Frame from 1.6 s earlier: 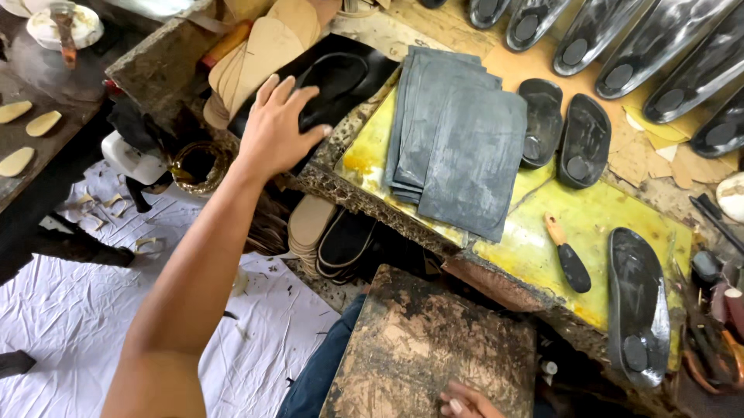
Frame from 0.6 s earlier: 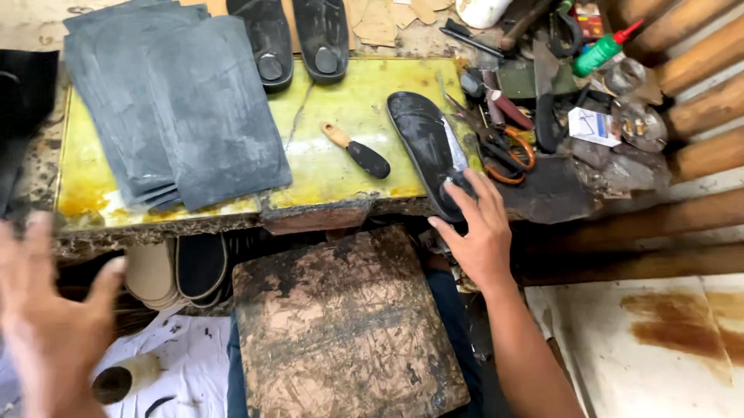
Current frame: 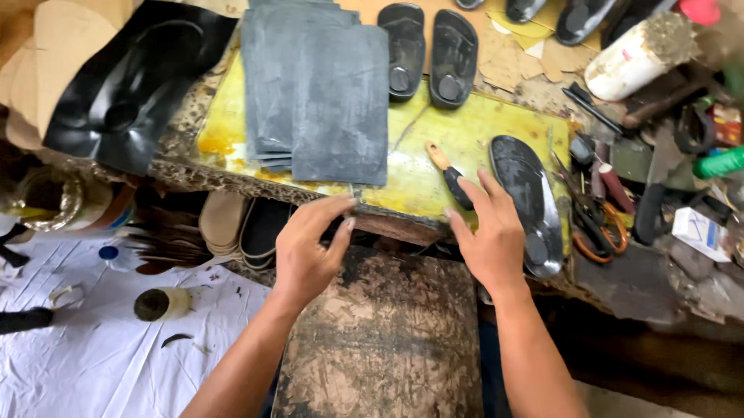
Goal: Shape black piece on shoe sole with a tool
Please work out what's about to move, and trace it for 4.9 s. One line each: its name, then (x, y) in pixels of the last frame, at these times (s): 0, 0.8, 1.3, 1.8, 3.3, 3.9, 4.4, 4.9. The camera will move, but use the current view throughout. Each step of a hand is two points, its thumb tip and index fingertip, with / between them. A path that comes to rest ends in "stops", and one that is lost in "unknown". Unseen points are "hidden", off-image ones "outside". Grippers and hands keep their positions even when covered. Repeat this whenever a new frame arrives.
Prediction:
black leather sheet with grey back: (339, 104) (339, 104) (345, 91) (454, 116) (386, 347) (392, 353) (392, 345) (382, 345)
left hand: (349, 218)/(353, 198) (301, 195)/(310, 126) (267, 169)/(287, 121) (296, 180)/(337, 158) (299, 372)/(284, 319) (306, 331)/(296, 297) (313, 317)/(304, 285) (321, 320)/(304, 279)
right hand: (452, 209)/(464, 183) (314, 186)/(328, 152) (313, 154)/(323, 142) (451, 140)/(423, 125) (474, 332)/(481, 308) (477, 367)/(489, 342) (487, 354)/(497, 332) (535, 297)/(566, 281)

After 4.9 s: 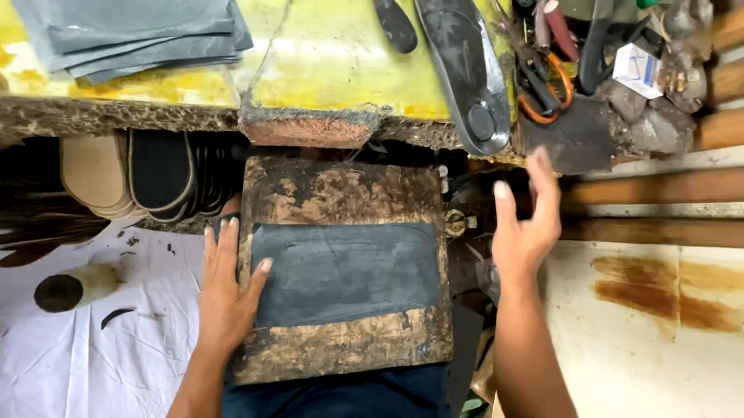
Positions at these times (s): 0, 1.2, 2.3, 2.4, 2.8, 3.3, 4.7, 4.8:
black shoe sole: (467, 72) (417, 190) (335, 276) (336, 276) (339, 272) (338, 271) (350, 266) (351, 269)
left hand: (264, 265)/(231, 225) (277, 222)/(312, 141) (269, 294)/(226, 257) (270, 295)/(228, 257) (273, 296)/(232, 255) (272, 293)/(233, 252) (364, 297)/(369, 267) (362, 297)/(370, 268)
right hand: (493, 187)/(524, 162) (459, 268)/(370, 281) (371, 301)/(368, 247) (371, 302)/(368, 247) (373, 301)/(370, 246) (373, 296)/(369, 242) (434, 277)/(426, 257) (435, 277)/(426, 257)

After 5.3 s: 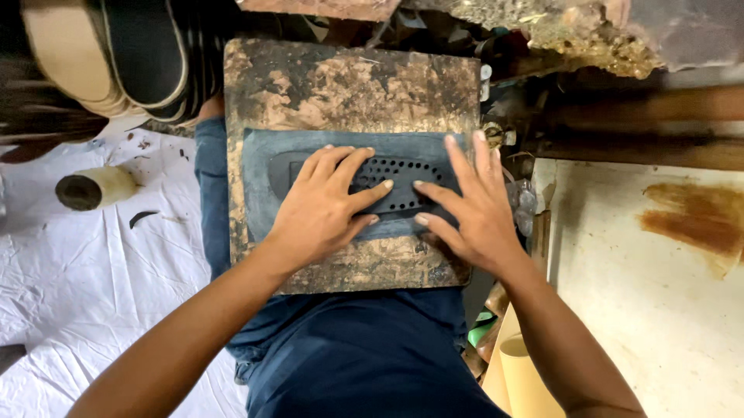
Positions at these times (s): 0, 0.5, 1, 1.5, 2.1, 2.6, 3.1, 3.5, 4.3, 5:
black leather sheet with grey back: (358, 186) (372, 155) (350, 144) (347, 142) (343, 135) (346, 139) (340, 146) (338, 145) (338, 145) (346, 139)
left hand: (369, 215)/(387, 183) (312, 187)/(328, 140) (320, 151)/(287, 110) (315, 121)/(306, 121) (313, 94)/(295, 91) (309, 69)/(298, 78) (314, 77)/(300, 89) (308, 84)/(293, 100) (293, 75)/(291, 63) (280, 51)/(288, 49)
right hand: (421, 212)/(422, 179) (440, 210)/(420, 170) (352, 140)/(355, 117) (324, 127)/(343, 106) (325, 84)/(351, 74) (327, 66)/(347, 69) (290, 50)/(307, 33) (305, 2)/outside (345, 33)/outside (357, 13)/(377, 23)

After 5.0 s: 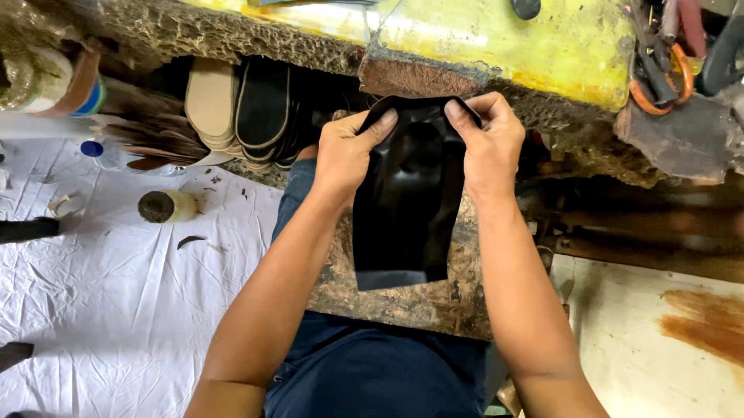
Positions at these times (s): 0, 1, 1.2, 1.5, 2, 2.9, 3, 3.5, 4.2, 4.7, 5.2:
black leather sheet with grey back: (409, 192) (412, 185) (412, 187) (410, 188) (388, 229) (398, 238) (394, 240) (414, 240) (422, 207) (413, 198) (415, 189)
left hand: (392, 117)/(395, 117) (409, 142)/(398, 139) (407, 142)/(393, 144) (403, 154)/(393, 148) (342, 255)/(327, 245) (356, 245)/(364, 208) (359, 243)/(355, 196) (378, 232)/(373, 224) (406, 222)/(396, 229) (411, 212)/(386, 208) (403, 190)/(388, 203)
right hand: (450, 103)/(461, 111) (424, 147)/(457, 97) (421, 144)/(452, 102) (420, 163)/(449, 119) (520, 197)/(530, 168) (406, 292)/(407, 234) (399, 299)/(406, 235) (430, 307)/(414, 318) (428, 222)/(438, 220) (421, 213)/(431, 216) (433, 189)/(441, 194)

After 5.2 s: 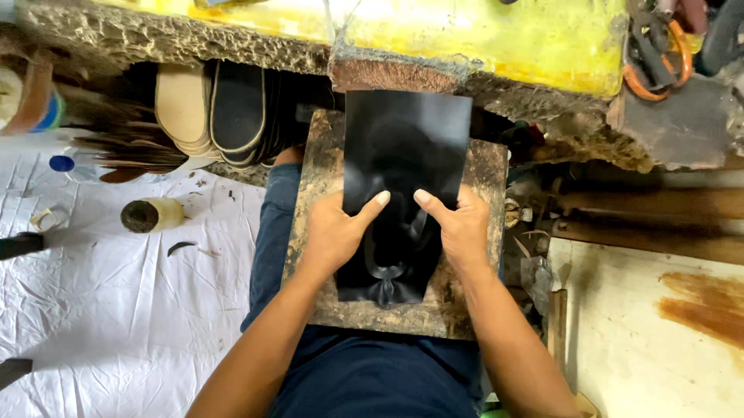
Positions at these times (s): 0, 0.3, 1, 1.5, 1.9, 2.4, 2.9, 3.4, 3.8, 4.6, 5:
black leather sheet with grey back: (399, 195) (399, 204) (399, 201) (392, 205) (387, 203) (394, 214) (396, 220) (399, 212) (389, 215) (409, 234) (398, 219)
black tool with wooden handle: outside outside outside outside outside outside outside outside outside outside (492, 136)
left hand: (385, 198)/(370, 212) (389, 173)/(376, 172) (395, 156)/(371, 127) (374, 131)/(376, 144) (382, 138)/(372, 138) (384, 150)/(371, 148) (382, 189)/(366, 160) (380, 201)/(373, 201) (368, 194)/(368, 205) (361, 205)/(362, 206) (396, 245)/(390, 211)
right hand: (418, 193)/(426, 198) (407, 178)/(434, 164) (400, 154)/(437, 116) (400, 142)/(432, 126) (393, 139)/(426, 117) (389, 161)/(423, 127) (414, 175)/(435, 133) (428, 183)/(443, 162) (412, 210)/(432, 177) (436, 203)/(465, 149) (494, 105)/(504, 78)

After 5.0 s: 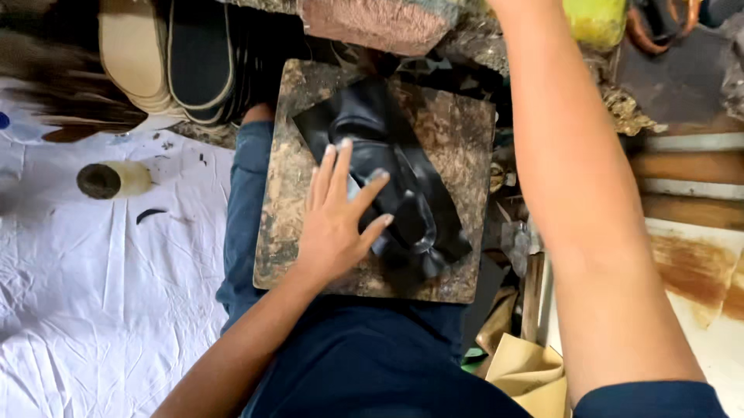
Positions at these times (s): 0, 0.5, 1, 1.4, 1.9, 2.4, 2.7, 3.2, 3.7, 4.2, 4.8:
black leather sheet with grey back: (386, 186) (384, 184) (395, 186) (398, 189) (400, 194) (400, 196) (401, 188) (399, 185) (401, 195) stops
black tool with wooden handle: (495, 85) (475, 209) (438, 213) (423, 233) (433, 241) (466, 231) (462, 191) (443, 165) (419, 120) (417, 150) (416, 234)
left hand: (383, 213)/(377, 177) (373, 210)/(361, 171) (383, 201)/(380, 173) (385, 206)/(382, 179) (387, 208)/(383, 181) (388, 209)/(386, 180) (396, 229)/(377, 175) (393, 230)/(353, 159) (397, 232)/(358, 161) (399, 240)/(354, 167) (400, 264)/(353, 176)
right hand: (495, 56)/(507, 24) (463, 215)/(474, 209) (432, 209)/(431, 219) (416, 242)/(422, 234) (423, 237)/(434, 237) (459, 227)/(457, 227) (447, 189)/(455, 187) (430, 173)/(434, 169) (410, 120)/(421, 131) (399, 153)/(403, 153) (401, 222)/(403, 212)

